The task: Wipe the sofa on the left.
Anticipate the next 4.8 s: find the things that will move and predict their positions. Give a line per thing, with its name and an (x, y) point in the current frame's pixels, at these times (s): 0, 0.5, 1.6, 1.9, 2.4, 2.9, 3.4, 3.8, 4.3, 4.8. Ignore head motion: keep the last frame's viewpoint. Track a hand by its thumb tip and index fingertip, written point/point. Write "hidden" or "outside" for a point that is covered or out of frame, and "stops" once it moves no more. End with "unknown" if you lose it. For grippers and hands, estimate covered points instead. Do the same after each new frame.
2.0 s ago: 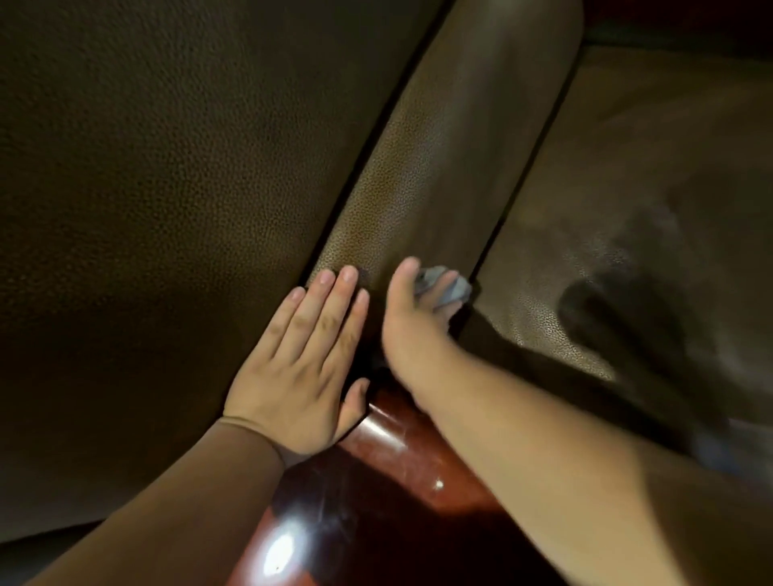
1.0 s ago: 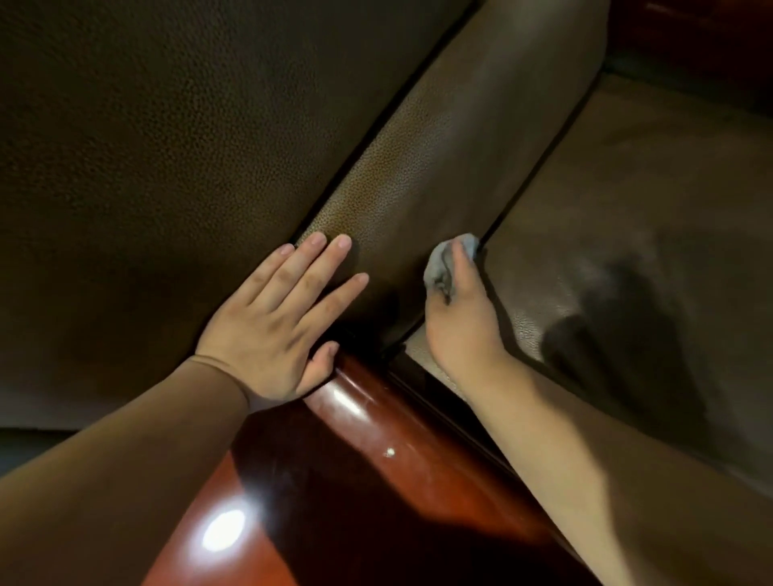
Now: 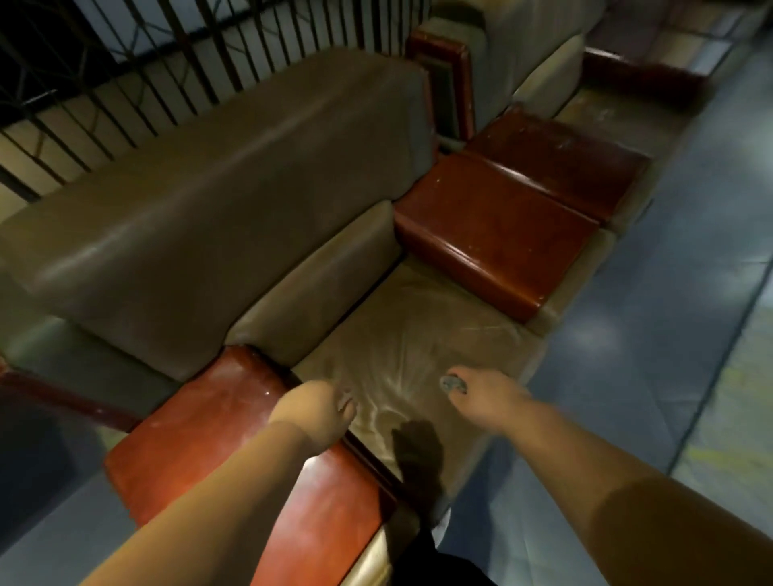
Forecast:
grey cleaning cloth: (454, 384) (636, 481) outside outside outside outside (751, 108) (658, 149) (634, 151) (633, 143)
left hand: (351, 398)/(344, 399) (437, 468)/(424, 474) outside outside outside/(760, 113) outside/(752, 101) (709, 116)/(688, 127) (668, 141)/(647, 138) (652, 157)/(634, 161) (652, 157)/(637, 161)
right hand: (448, 386)/(449, 369) (634, 493)/(626, 467) outside outside outside outside (753, 107)/(745, 115) (667, 148)/(652, 149) (639, 163)/(624, 152) (634, 153)/(623, 145)

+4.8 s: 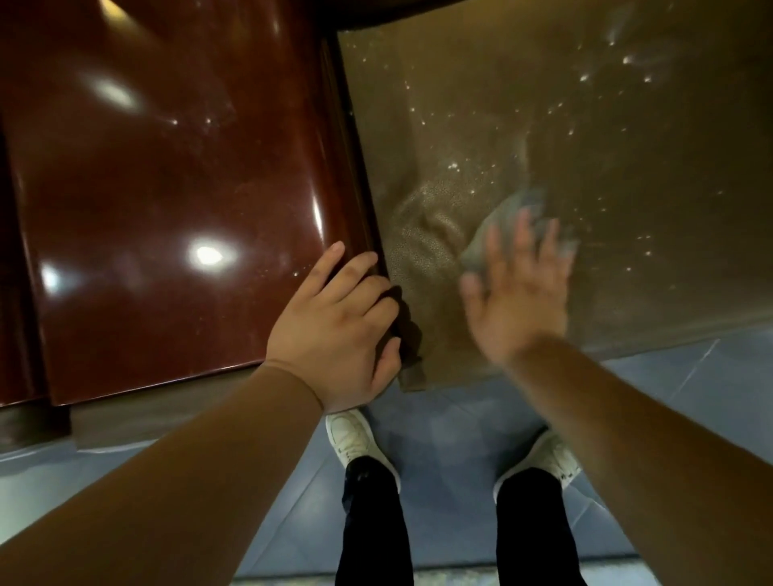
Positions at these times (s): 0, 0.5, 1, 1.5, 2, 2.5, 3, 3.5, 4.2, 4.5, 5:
grey cleaning cloth: (513, 236) (488, 314) (509, 322) (610, 250) (563, 170) (506, 121) (418, 182) (389, 168) (374, 58) (368, 37) (442, 29)
left hand: (394, 339)/(382, 311) (396, 341)/(382, 311) (421, 295)/(394, 276) (421, 292)/(391, 272) (420, 297)/(385, 265) (420, 297)/(384, 237) (315, 114)/(280, 71) (321, 124)/(282, 77) stops
right hand: (471, 268)/(494, 219) (463, 361)/(458, 303) (509, 367)/(487, 314) (597, 291)/(586, 236) (539, 202)/(552, 154) (465, 157)/(484, 109) (398, 224)/(400, 182) (382, 206)/(355, 168) (356, 94)/(351, 56) (354, 67)/(348, 31) (413, 56)/(442, 18)

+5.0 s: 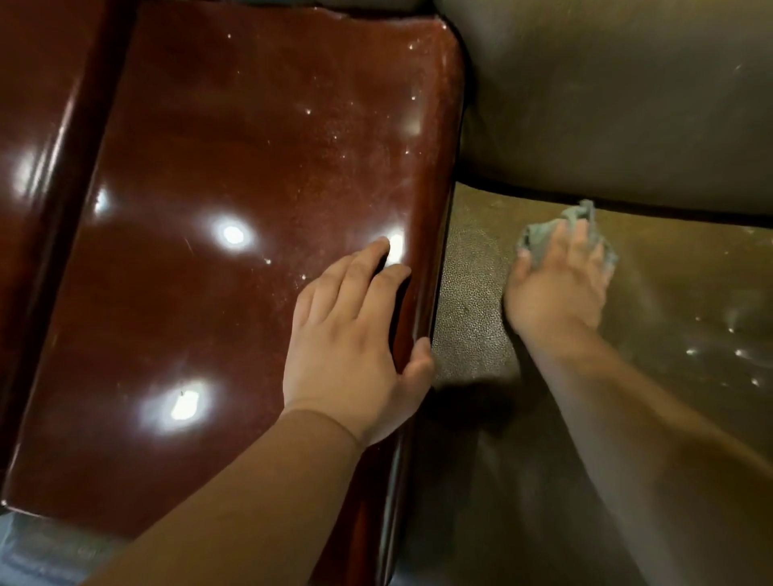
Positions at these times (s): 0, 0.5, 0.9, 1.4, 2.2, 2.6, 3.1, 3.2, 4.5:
grey cleaning cloth: (566, 239) (522, 220) (562, 231) (537, 308) outside outside (724, 329) (689, 357) outside
left hand: (423, 342)/(396, 270) (421, 341)/(396, 269) (421, 338)/(396, 270) (421, 338)/(401, 268) (521, 371)/(513, 318) (619, 398)/(593, 341) (621, 304)/(596, 258) (616, 305)/(593, 259) (612, 309)/(582, 261)
right hand: (528, 252)/(568, 223) (490, 239)/(516, 206) (526, 250)/(549, 214) (501, 346)/(511, 296) (737, 418)/outside outside (694, 368)/(689, 315) (682, 396)/(661, 334) outside

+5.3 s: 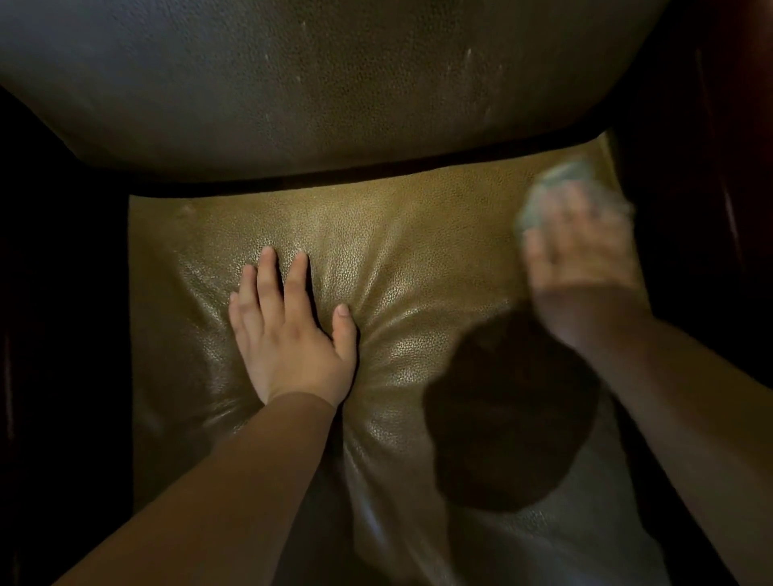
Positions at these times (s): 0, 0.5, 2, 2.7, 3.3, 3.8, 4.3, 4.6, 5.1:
grey cleaning cloth: (572, 205) (603, 285) outside outside (357, 497) (363, 399) (233, 358) (235, 320) (171, 580)
left hand: (334, 303)/(289, 255) (341, 299)/(289, 252) (400, 543)/(392, 458) (399, 551)/(392, 466) (211, 567)/(192, 497) outside outside outside outside
right hand: (529, 241)/(544, 200) (551, 304)/(593, 255) outside outside (329, 566)/(328, 475) (302, 436)/(336, 368) (163, 416)/(216, 346) (202, 377)/(226, 312) outside/(168, 564)

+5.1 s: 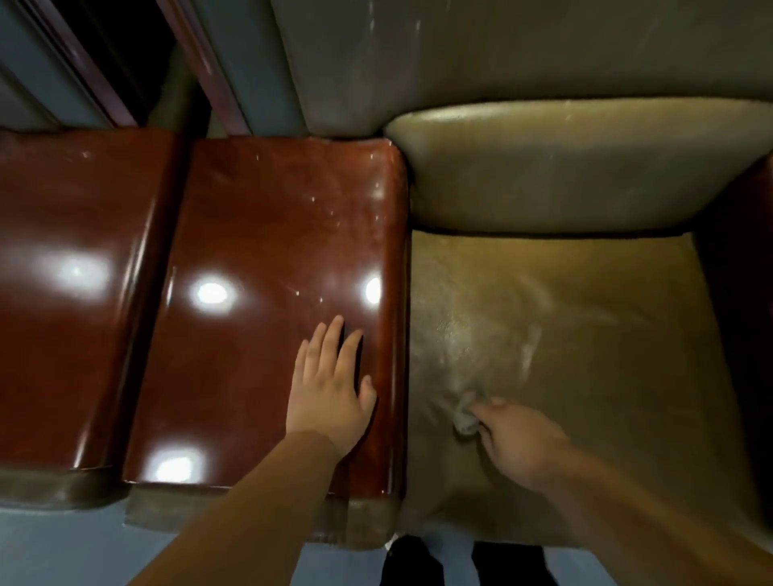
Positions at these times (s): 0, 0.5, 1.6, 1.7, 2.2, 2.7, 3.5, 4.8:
grey cleaning cloth: (469, 413) (648, 235) outside outside outside outside outside outside
left hand: (366, 378)/(353, 332) (422, 283)/(400, 274) outside outside outside outside outside outside
right hand: (481, 427)/(460, 409) (657, 244)/(642, 249) outside outside outside outside outside outside

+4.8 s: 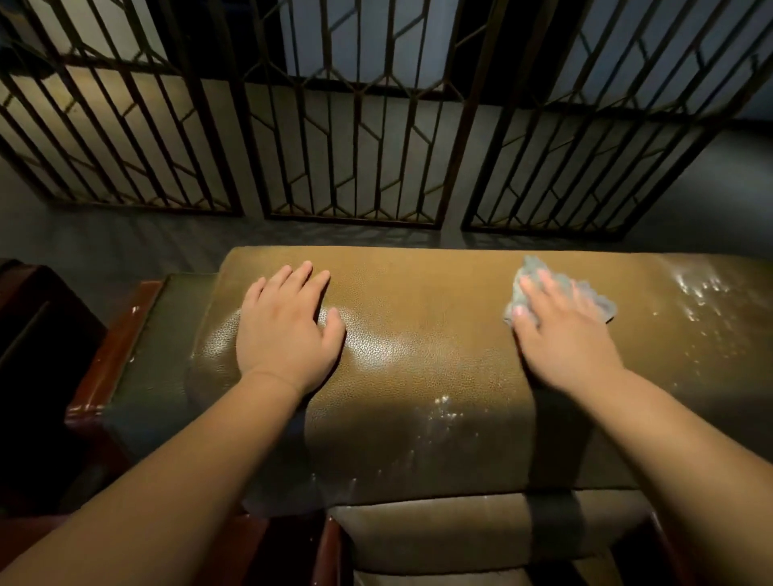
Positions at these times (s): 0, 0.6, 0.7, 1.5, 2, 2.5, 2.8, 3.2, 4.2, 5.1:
grey cleaning cloth: (552, 297) (456, 354) (534, 326) (569, 338) (615, 258) (696, 318) (733, 329) (757, 321) (696, 277) outside
left hand: (332, 309)/(319, 274) (333, 309)/(320, 276) (335, 309)/(321, 275) (516, 317)/(485, 281) (513, 320)/(483, 284) (517, 316)/(489, 284) (579, 306)/(549, 280) (618, 316)/(582, 280) (613, 316)/(579, 282) (739, 324)/(701, 282)
right hand: (521, 301)/(525, 271) (458, 406)/(427, 342) (529, 360)/(508, 304) (566, 366)/(538, 323) (598, 260)/(586, 234) (678, 328)/(658, 294) (722, 340)/(699, 300) (743, 333)/(722, 296) (677, 287)/(658, 256) outside/(764, 327)

